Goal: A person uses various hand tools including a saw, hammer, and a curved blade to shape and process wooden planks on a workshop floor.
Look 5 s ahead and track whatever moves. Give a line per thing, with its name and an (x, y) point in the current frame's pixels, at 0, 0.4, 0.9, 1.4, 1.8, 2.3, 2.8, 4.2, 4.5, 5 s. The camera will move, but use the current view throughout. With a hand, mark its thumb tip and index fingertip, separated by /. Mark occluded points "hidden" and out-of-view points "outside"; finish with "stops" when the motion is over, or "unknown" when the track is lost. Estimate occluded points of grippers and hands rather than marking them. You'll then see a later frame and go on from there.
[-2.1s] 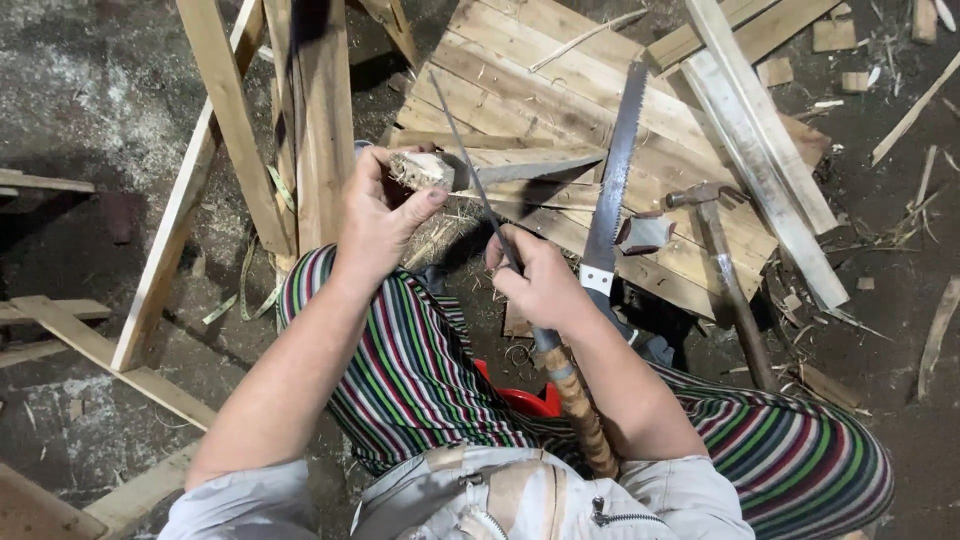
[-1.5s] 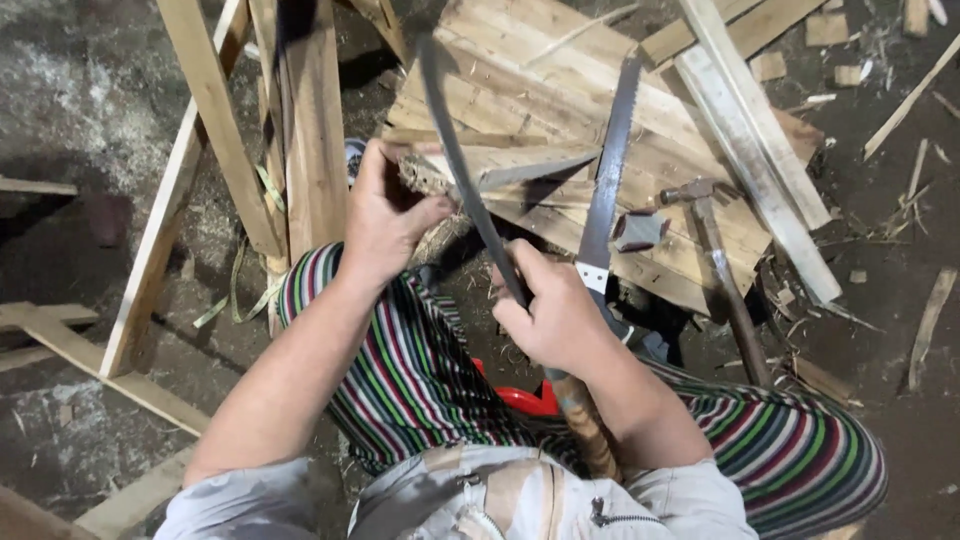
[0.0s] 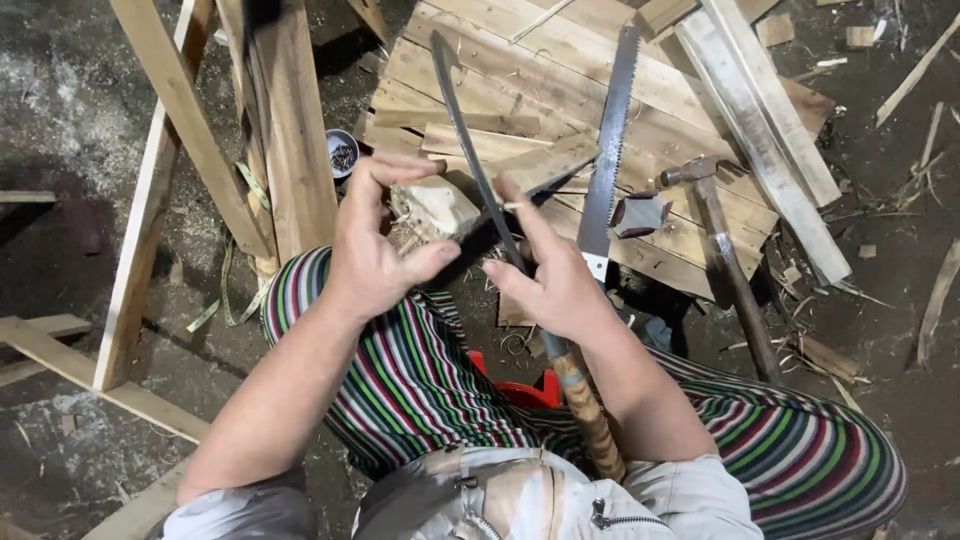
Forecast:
curved billhook with wooden handle: (511, 249) (532, 247) (631, 239) (513, 260) (527, 254) (516, 257) (517, 254) (505, 259) (504, 268) (517, 249)
rough wooden plank: (492, 183) (497, 187) (463, 170) (463, 173) (467, 175) (468, 179) (471, 175) (470, 176) (471, 174) (477, 182)
left hand: (468, 245)/(418, 172) (473, 239)/(433, 191) (420, 202)/(377, 162) (419, 196)/(371, 162) (419, 203)/(372, 161) (426, 207)/(380, 166) (422, 206)/(376, 167) (420, 200)/(373, 163) (416, 202)/(369, 167) (439, 212)/(386, 176)
right hand: (495, 272)/(508, 182) (509, 266)/(497, 236) (620, 218)/(619, 194) (515, 274)/(526, 186) (518, 264)/(530, 177) (516, 276)/(528, 187) (516, 274)/(530, 181) (507, 279)/(522, 181) (505, 275)/(524, 181) (510, 259)/(523, 174)

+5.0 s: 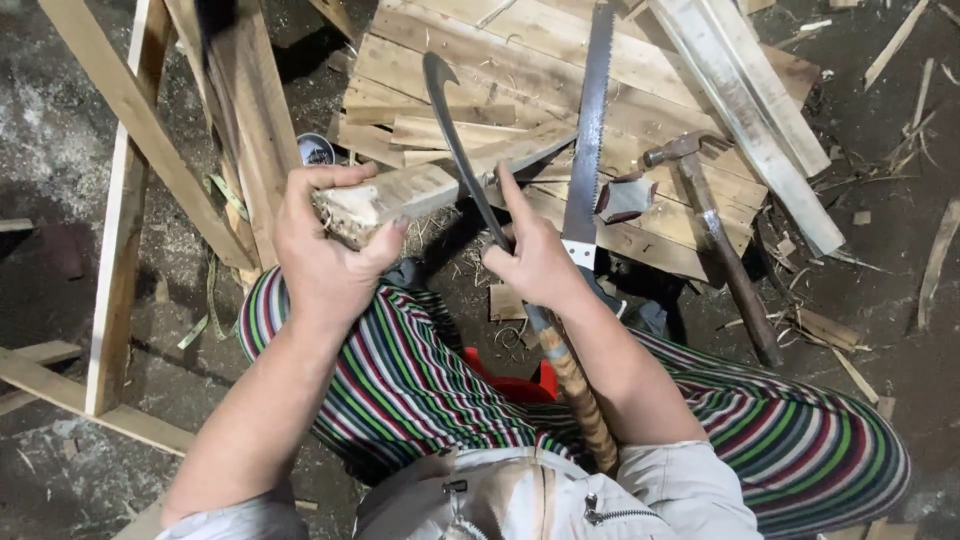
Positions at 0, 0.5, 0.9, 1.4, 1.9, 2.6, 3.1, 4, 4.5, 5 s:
curved billhook with wooden handle: (502, 241) (504, 236) (510, 233) (541, 215) (552, 213) (540, 227) (532, 217) (538, 204) (576, 204) (562, 205)
rough wooden plank: (450, 177) (458, 180) (465, 183) (485, 153) (475, 160) (428, 141) (431, 148) (439, 189) stops
left hand: (412, 211)/(356, 177) (423, 219)/(366, 191) (427, 213)/(369, 184) (455, 208)/(425, 124) (456, 204)/(409, 145) (376, 146)/(307, 127) (372, 163)/(302, 142) (361, 258)/(297, 243) (360, 242)/(298, 232) (366, 239)/(301, 228)
right hand: (495, 252)/(504, 163) (495, 249)/(498, 162) (496, 237)/(497, 160) (519, 233)/(521, 150) (534, 223)/(525, 158) (530, 231)/(536, 162) (517, 217)/(512, 191) (528, 168)/(525, 178) (570, 166)/(568, 174) (557, 173)/(556, 185)

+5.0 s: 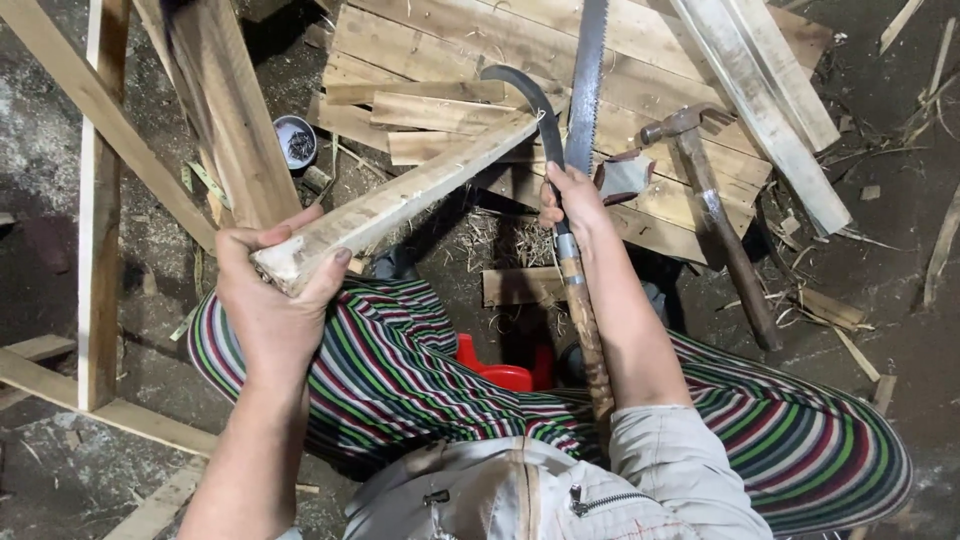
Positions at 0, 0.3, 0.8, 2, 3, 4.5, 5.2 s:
curved billhook with wooden handle: (558, 195) (550, 196) (563, 185) (553, 198) (506, 208) (489, 222) (467, 250)
left hand: (347, 245)/(279, 237) (347, 243)/(279, 234) (364, 254)/(295, 236) (354, 248)/(289, 238) (357, 253)/(291, 241) (363, 249)/(298, 236) (369, 246)/(305, 234)
right hand: (552, 162)/(551, 174) (545, 168)/(547, 187) (554, 152)/(553, 168) (536, 163)/(538, 182) (495, 185)/(493, 190) (478, 202)/(477, 208) (457, 227)/(455, 224)

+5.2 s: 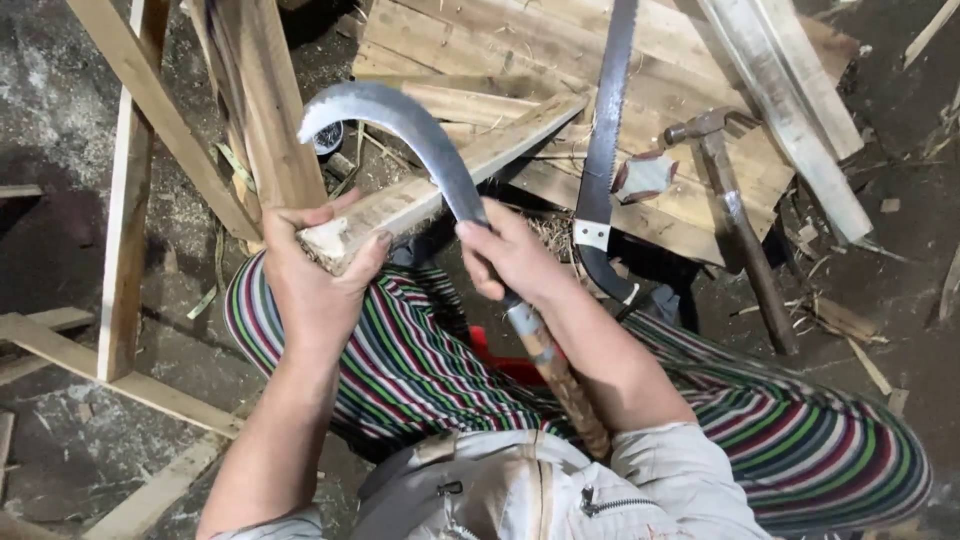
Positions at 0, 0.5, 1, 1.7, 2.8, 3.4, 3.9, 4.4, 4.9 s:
curved billhook with wooden handle: (482, 243) (545, 205) (533, 209) (487, 236) (501, 247) (625, 260) (516, 277) (517, 264) (576, 233)
rough wooden plank: (447, 175) (443, 185) (447, 181) (446, 183) (462, 203) (375, 105) (266, 224) (293, 248) (242, 203)
left hand: (387, 234)/(324, 219) (378, 269)/(326, 229) (379, 256)/(323, 225) (385, 256)/(328, 225) (413, 194)/(449, 206) (469, 228)/(435, 126) (496, 247)/(479, 223) (462, 234)/(447, 187) (420, 219)/(398, 162)
right hand: (472, 220)/(470, 217) (530, 179)/(527, 183) (515, 189)/(513, 187) (473, 220)/(477, 220) (487, 248)/(481, 241) (637, 250)/(592, 291) (499, 291)/(551, 187) (504, 283)/(505, 189) (560, 232)/(579, 170)

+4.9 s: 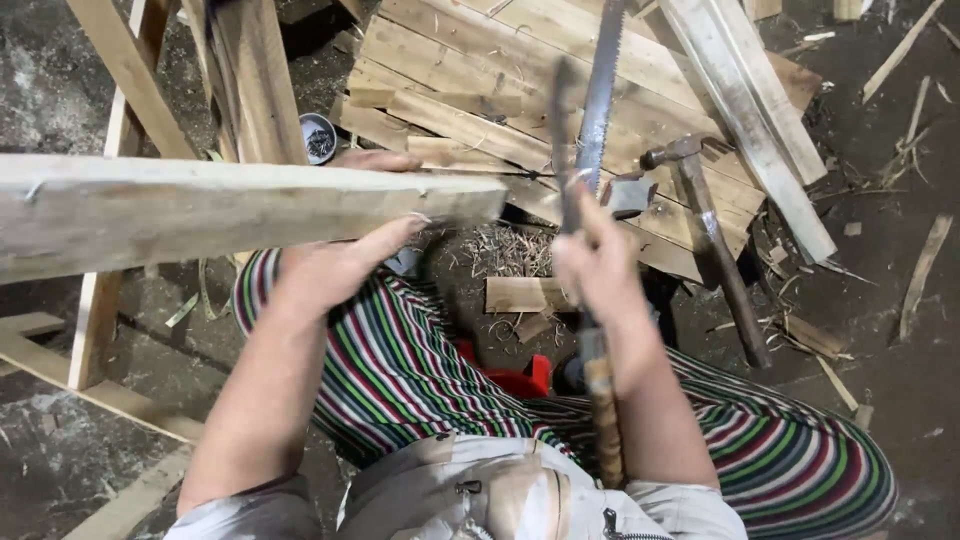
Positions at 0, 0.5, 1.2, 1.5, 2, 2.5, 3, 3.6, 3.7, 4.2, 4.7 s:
curved billhook with wooden handle: (574, 247) (503, 269) (550, 251) (506, 275) (570, 252) (573, 249) (576, 240) (524, 264) (494, 271) (469, 263) (534, 254)
rough wooden plank: (255, 206) (282, 246) (286, 259) (292, 237) (302, 240) (267, 180) (414, 124) (416, 173) (425, 179) (414, 184) (408, 199)
left hand: (429, 229)/(410, 172) (438, 242)/(417, 193) (433, 255)/(415, 207) (434, 252)/(416, 202) (427, 253)/(409, 199) (388, 161)/(367, 106) (484, 146)/(460, 81) (393, 193)/(339, 123) (401, 209)/(350, 141) (385, 215)/(335, 168) (369, 209)/(307, 174)
right hand: (559, 246)/(578, 187) (487, 286)/(537, 201) (529, 246)/(535, 199) (494, 293)/(531, 189) (555, 234)/(560, 182) (545, 246)/(576, 184) (566, 239)/(561, 190) (507, 252)/(485, 226) (480, 268)/(460, 238) (464, 267)/(460, 237) (524, 246)/(529, 237)

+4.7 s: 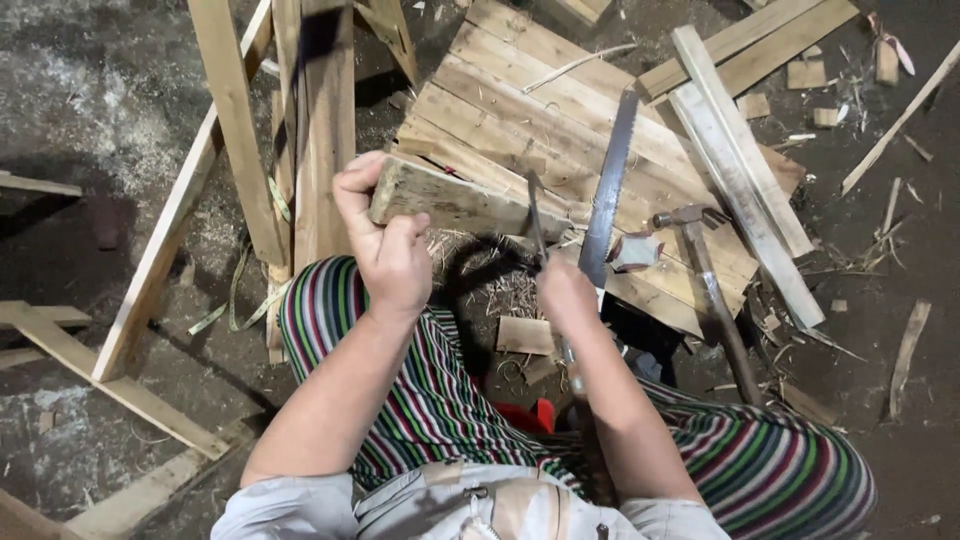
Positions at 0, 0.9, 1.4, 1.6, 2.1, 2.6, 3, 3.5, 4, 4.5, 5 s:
curved billhook with wooden handle: (550, 285) (509, 280) (505, 282) (522, 277) (518, 276) (517, 280) (530, 276) (527, 274) (536, 274) (540, 274) (522, 280)
rough wooden plank: (468, 206) (483, 191) (474, 200) (473, 199) (474, 195) (480, 199) (494, 196) (488, 196) (504, 197) stops
left hand: (432, 211)/(390, 173) (438, 210)/(391, 154) (434, 229)/(380, 149) (433, 220)/(378, 143) (427, 209)/(374, 141) (412, 212)/(370, 148) (409, 200)/(379, 163) (396, 194)/(372, 166) (412, 199)/(389, 174) (408, 190)/(385, 170) (395, 180)/(374, 163)
right hand: (542, 276)/(547, 269) (509, 278)/(517, 251) (506, 287)/(512, 256) (518, 272)/(527, 248) (514, 267)/(522, 248) (516, 269)/(523, 253) (528, 266)/(533, 258) (523, 266)/(531, 253) (536, 261)/(540, 257) (537, 264)/(541, 259) (525, 269)/(530, 259)

